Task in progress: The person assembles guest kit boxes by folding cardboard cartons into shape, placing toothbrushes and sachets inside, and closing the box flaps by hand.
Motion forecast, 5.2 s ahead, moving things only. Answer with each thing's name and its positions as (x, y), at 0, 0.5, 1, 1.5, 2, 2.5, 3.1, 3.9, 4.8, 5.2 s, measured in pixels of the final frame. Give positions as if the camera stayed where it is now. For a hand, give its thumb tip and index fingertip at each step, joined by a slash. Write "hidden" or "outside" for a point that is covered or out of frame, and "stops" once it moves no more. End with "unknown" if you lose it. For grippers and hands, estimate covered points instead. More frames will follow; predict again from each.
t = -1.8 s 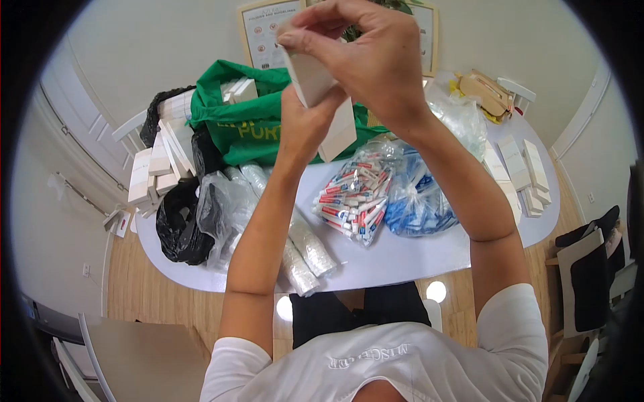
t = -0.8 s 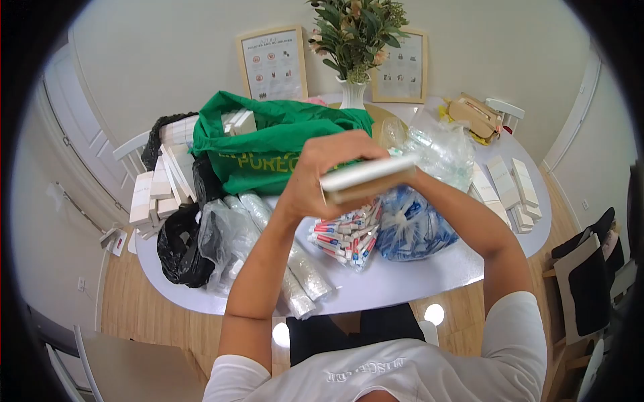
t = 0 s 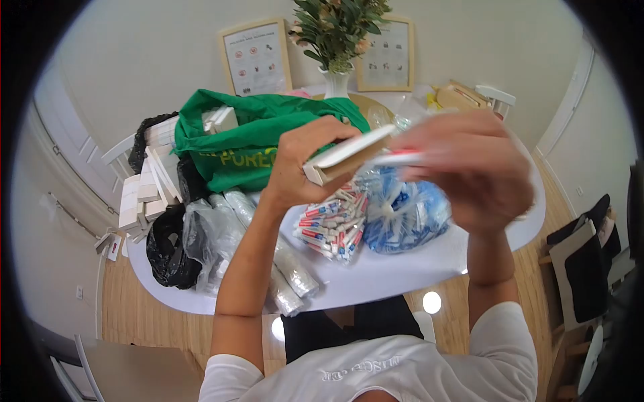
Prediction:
cream guest kit box: (347, 159) (344, 139) (351, 154) (348, 148) (350, 146) (347, 136) (343, 141) (329, 133) (287, 108) (283, 106)
blue and white sachet: hidden hidden hidden (411, 164) (405, 138) (370, 102) (364, 128) (326, 112) hidden hidden
left hand: (352, 170)/(359, 141) (360, 161)/(359, 136) (362, 167)/(363, 146) (357, 162)/(358, 143) (360, 164)/(360, 144) (361, 167)/(358, 142) (362, 165)/(358, 148) (351, 155)/(346, 135) (300, 122)/(295, 110) (295, 122)/(294, 105)
right hand: (417, 172)/(423, 154) (408, 158)/(400, 147) (399, 185)/(399, 185) (427, 160)/(423, 147) (437, 110)/(428, 100) (391, 95)/(373, 75) (384, 125)/(370, 112) (330, 116)/(333, 105) (216, 121)/(225, 101) (175, 236)/(173, 230)

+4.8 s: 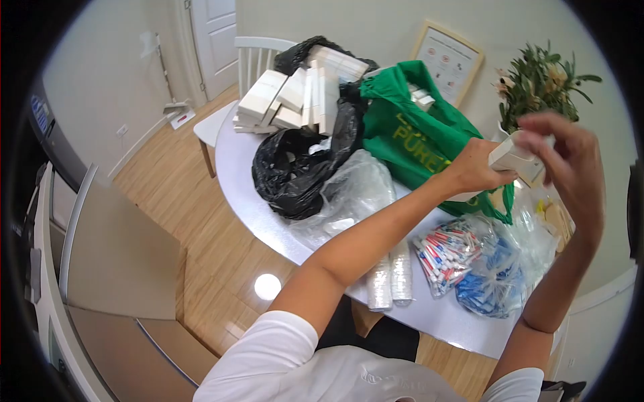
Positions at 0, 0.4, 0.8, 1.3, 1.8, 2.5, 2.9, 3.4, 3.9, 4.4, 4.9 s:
cream guest kit box: (511, 159) (504, 152) (504, 156) (501, 174) (523, 214) (513, 225) (520, 237) (522, 240) (526, 241) (519, 241) (535, 242)
left hand: (514, 178)/(512, 165) (510, 174)/(511, 159) (517, 173)/(519, 155) (517, 185)/(516, 174) (534, 186)/(532, 196) (510, 180)/(522, 198) (519, 198)/(528, 212) (531, 200)/(527, 207) (527, 196)/(530, 180) (510, 221)/(522, 209) (517, 185)/(518, 176)
right hand: (520, 146)/(524, 134) (294, 157)/(294, 151) (286, 169)/(289, 158) (304, 138)/(305, 127) (540, 187)/(546, 177) (526, 210)/(529, 202) (547, 204)/(534, 201) (539, 212)/(534, 204) (538, 220)/(537, 211) (527, 233)/(532, 215) (538, 214)/(547, 197)

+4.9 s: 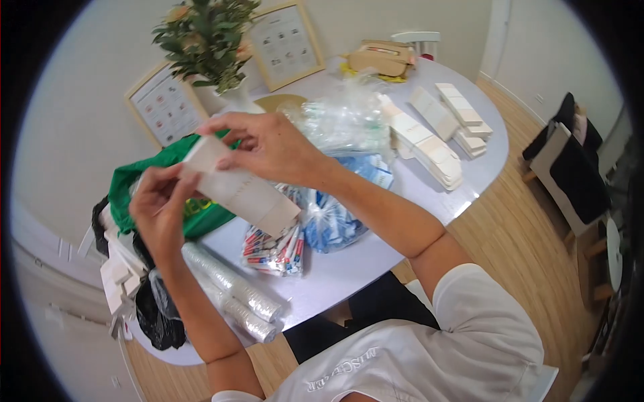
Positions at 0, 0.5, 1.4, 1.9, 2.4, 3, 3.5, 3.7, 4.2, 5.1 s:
cream guest kit box: (241, 187) (432, 72) (463, 99) stops
flat cream guest kit carton: (423, 144) (423, 144) (423, 144) (423, 144) (423, 144) (423, 144) (423, 144) (423, 144) (425, 138) (454, 168)
left hand: (187, 175)/(182, 169) (168, 172)/(166, 153) (256, 183)/(250, 160) (445, 224)/(449, 210) (449, 192)/(448, 169) (449, 196)/(447, 177) (451, 193)/(447, 174) (451, 195)/(448, 175) (449, 195)/(447, 175) (448, 188)/(447, 177)
right hand: (226, 157)/(214, 134) (437, 69)/(444, 60) (429, 159)/(444, 142) (431, 154)/(444, 135) (433, 150)/(435, 130) (424, 154)/(431, 143) (437, 156)/(426, 141) (438, 157)/(424, 144) (448, 166)/(449, 160) (479, 199)/(479, 201)

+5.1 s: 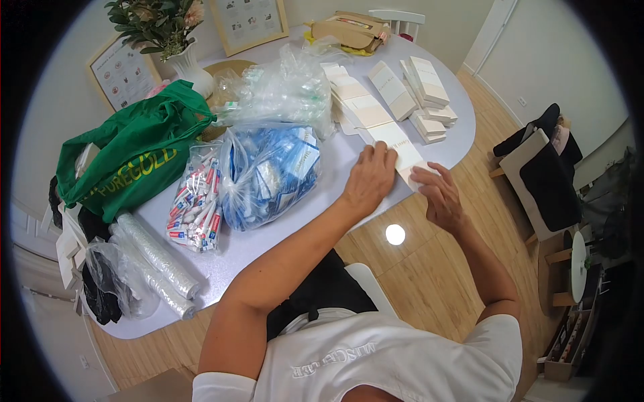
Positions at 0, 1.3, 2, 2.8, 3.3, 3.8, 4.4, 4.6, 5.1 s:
flat cream guest kit carton: (399, 151) (123, 56) (65, 160) (72, 181) (70, 180) (64, 186) (78, 182) (75, 187) (81, 212)
left hand: (389, 172)/(390, 159) (127, 166)/(102, 100) (38, 174)/(64, 131) (64, 149)/(88, 129) (65, 148)/(91, 126) (59, 161)/(76, 132) (79, 148)/(89, 134) (71, 153)/(86, 134) (67, 170)/(81, 150)
right hand: (426, 189)/(424, 191) (121, 70)/(133, 49) (108, 165)/(99, 138) (101, 194)/(78, 182) (110, 179)/(82, 164) (82, 196)/(91, 181) (101, 183)/(105, 172) (98, 189)/(103, 180) (108, 216)/(113, 204)

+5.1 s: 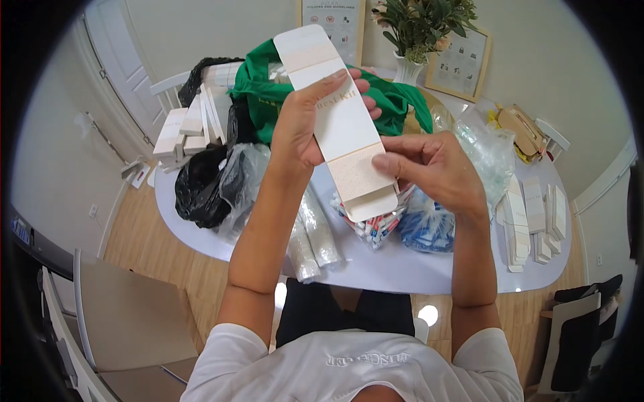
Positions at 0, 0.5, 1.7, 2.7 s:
flat cream guest kit carton: (338, 123) (374, 218) (376, 212) (351, 190)
left hand: (342, 72)/(356, 71) (383, 210)/(390, 194) (374, 172)/(388, 168) (382, 204)/(387, 182)
right hand: (380, 159)/(370, 149) (402, 261)/(394, 249) (409, 243)/(404, 238) (373, 272)/(381, 256)

